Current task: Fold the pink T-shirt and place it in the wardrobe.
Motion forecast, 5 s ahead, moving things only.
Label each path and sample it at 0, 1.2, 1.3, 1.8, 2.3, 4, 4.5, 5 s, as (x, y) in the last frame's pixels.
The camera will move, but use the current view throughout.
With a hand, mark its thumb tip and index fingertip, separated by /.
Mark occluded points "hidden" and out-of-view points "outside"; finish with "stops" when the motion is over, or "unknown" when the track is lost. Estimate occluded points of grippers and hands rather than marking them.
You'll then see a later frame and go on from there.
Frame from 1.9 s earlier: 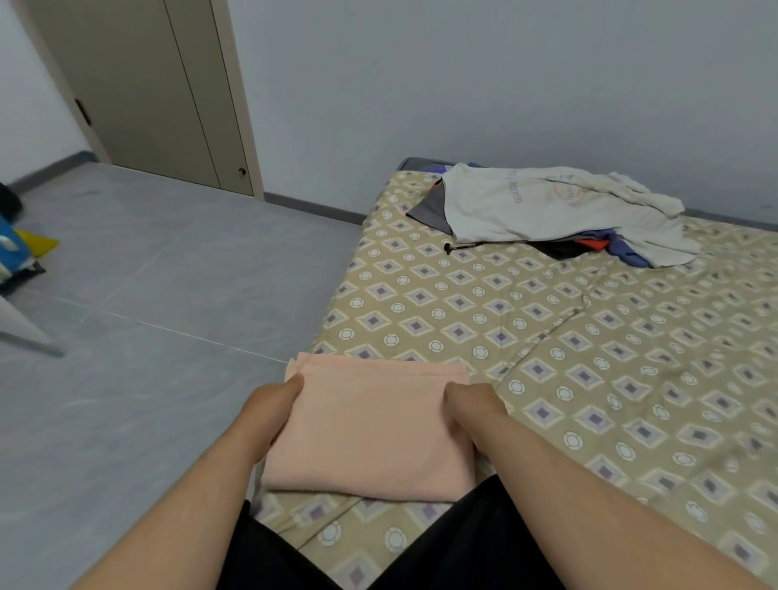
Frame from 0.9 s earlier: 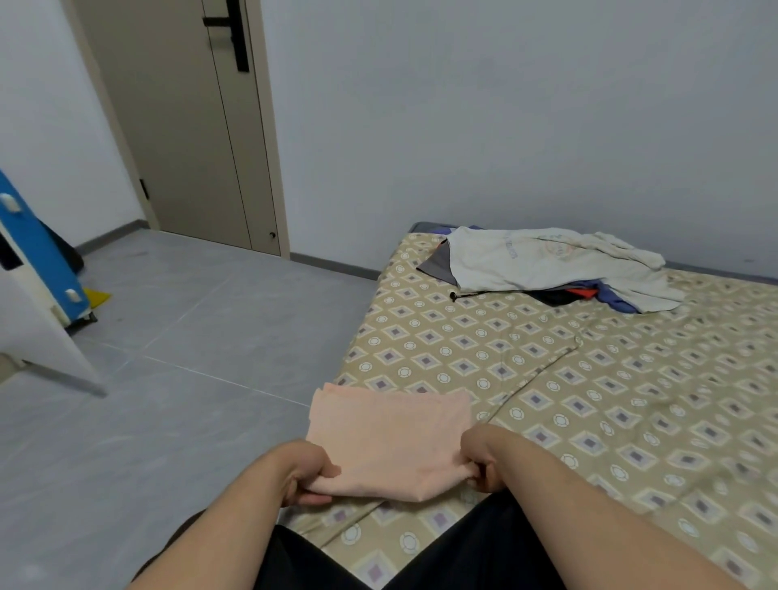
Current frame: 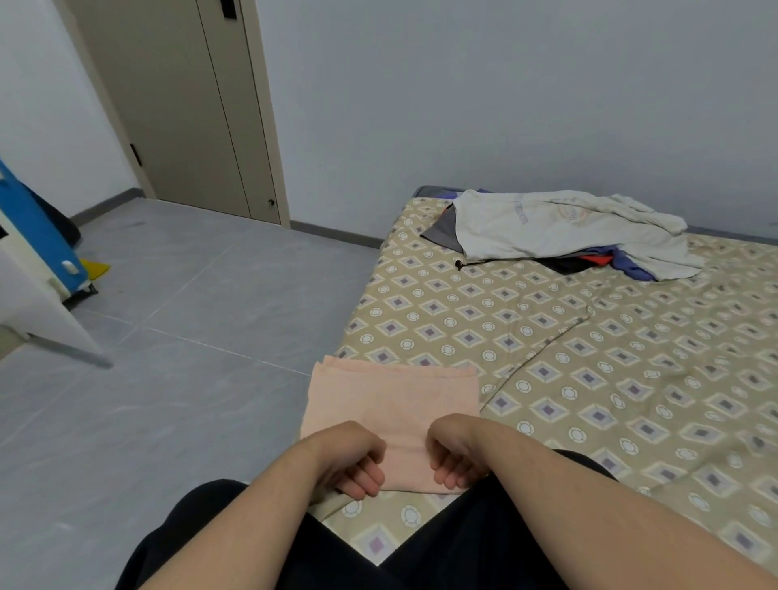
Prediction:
pink T-shirt: (391, 422) (400, 424) (396, 424) (394, 424) (384, 374) outside outside hidden
left hand: (378, 459)/(379, 472) (389, 394)/(370, 366) (372, 392)/(354, 371) (350, 413)/(341, 423) (333, 375)/(330, 370) unknown
right hand: (441, 460)/(438, 470) (419, 395)/(444, 370) (421, 394)/(445, 370) (449, 407)/(465, 410) (440, 352)/(443, 360) outside outside unknown

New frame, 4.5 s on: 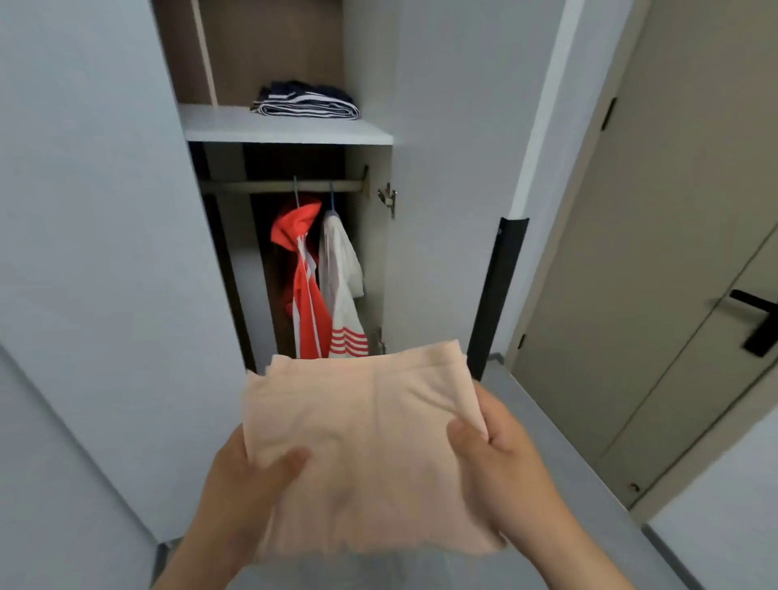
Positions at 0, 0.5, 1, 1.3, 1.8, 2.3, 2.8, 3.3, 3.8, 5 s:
pink T-shirt: (371, 453) (281, 259) (269, 143) (276, 100) (292, 119) (299, 124) (303, 122) (312, 114) (310, 111) (275, 96)
left hand: (313, 449)/(286, 418) (238, 282)/(198, 246) (235, 157)/(209, 114) (233, 89)/(220, 44) (241, 103)/(241, 84) (287, 113)/(271, 112) (295, 112)/(276, 112) (304, 111)/(287, 109) (304, 110)/(285, 111) (302, 184)/(309, 174)
right hand: (450, 423)/(431, 375) (348, 246)/(329, 195) (348, 149)/(322, 104) (353, 98)/(334, 81) (352, 101)/(346, 101) (314, 115)/(331, 125) (325, 112)/(339, 122) (321, 112)/(337, 118) (325, 112)/(338, 122) (360, 198)/(370, 184)

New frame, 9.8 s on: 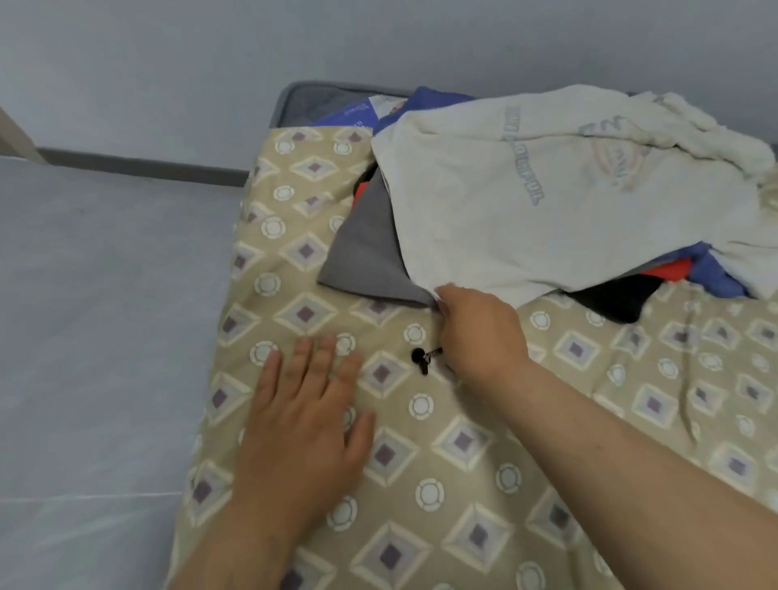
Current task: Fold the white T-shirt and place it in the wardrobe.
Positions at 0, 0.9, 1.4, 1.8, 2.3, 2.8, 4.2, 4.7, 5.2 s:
white printed T-shirt: (571, 189) outside outside outside outside outside outside outside hidden
left hand: (365, 413)/(350, 358) outside unknown
right hand: (461, 326)/(448, 320) outside unknown

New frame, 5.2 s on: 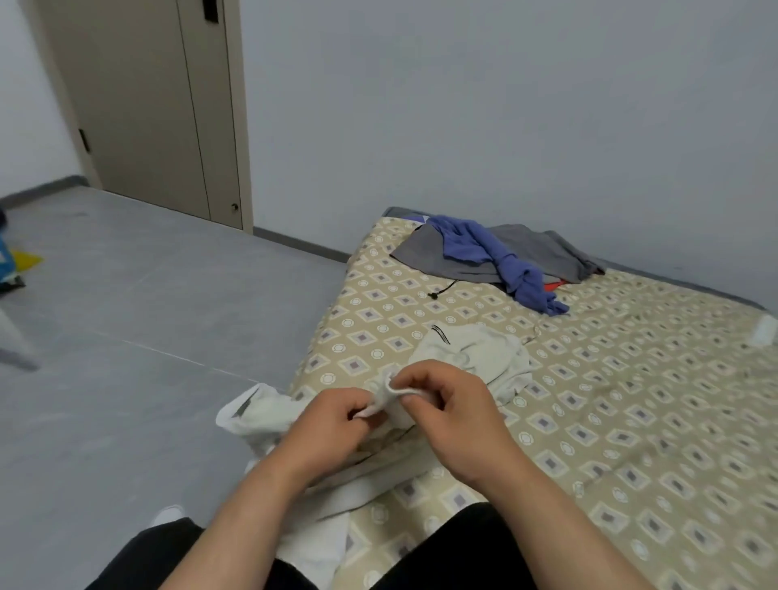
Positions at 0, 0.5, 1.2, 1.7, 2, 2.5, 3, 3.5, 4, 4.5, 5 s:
white printed T-shirt: (383, 435) (356, 448) (383, 446) (380, 435) (386, 440) (409, 445) (404, 445) (396, 442) (410, 349) (418, 346) (404, 312)
left hand: (382, 418)/(368, 428) (263, 409)/(277, 413) (294, 460)/(308, 421) (312, 428)/(316, 416) (289, 426)/(294, 390) (323, 462)/(317, 442) (344, 454)/(331, 476) (299, 388)/(308, 389) (316, 205)/(271, 141) (408, 171)/(420, 163) (315, 93)/(321, 84)
right hand: (404, 397)/(390, 391) (377, 484)/(367, 437) (476, 398)/(468, 400) (375, 462)/(373, 418) (436, 413)/(419, 414) (535, 417)/(522, 413) (449, 422)/(463, 430) (506, 381)/(498, 369) (489, 85)/(488, 99) (456, 229)/(444, 207) (577, 204)/(559, 206)

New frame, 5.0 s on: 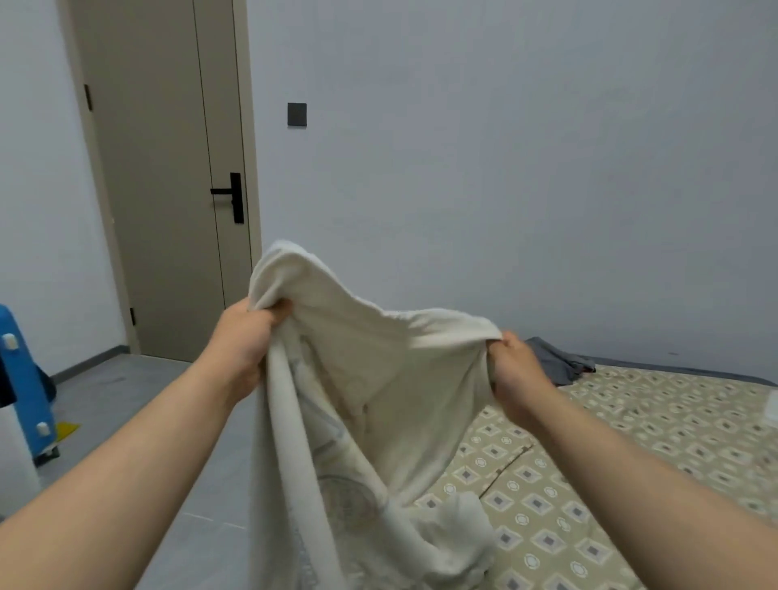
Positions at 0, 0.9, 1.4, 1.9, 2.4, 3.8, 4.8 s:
white printed T-shirt: (365, 438) (397, 456) (373, 455) (416, 466) (392, 424) (419, 401) (448, 362)
left hand: (289, 302)/(292, 297) (417, 381)/(408, 378) (352, 318)/(370, 325) (405, 365)/(390, 380) (436, 390)/(407, 379) (340, 286)/(308, 303) (313, 177)/(318, 202)
right hand: (486, 336)/(473, 339) (387, 299)/(380, 287) (429, 426)/(420, 425) (455, 299)/(446, 276) (416, 260)/(399, 210) (523, 233)/(507, 232) (587, 226)/(582, 230)

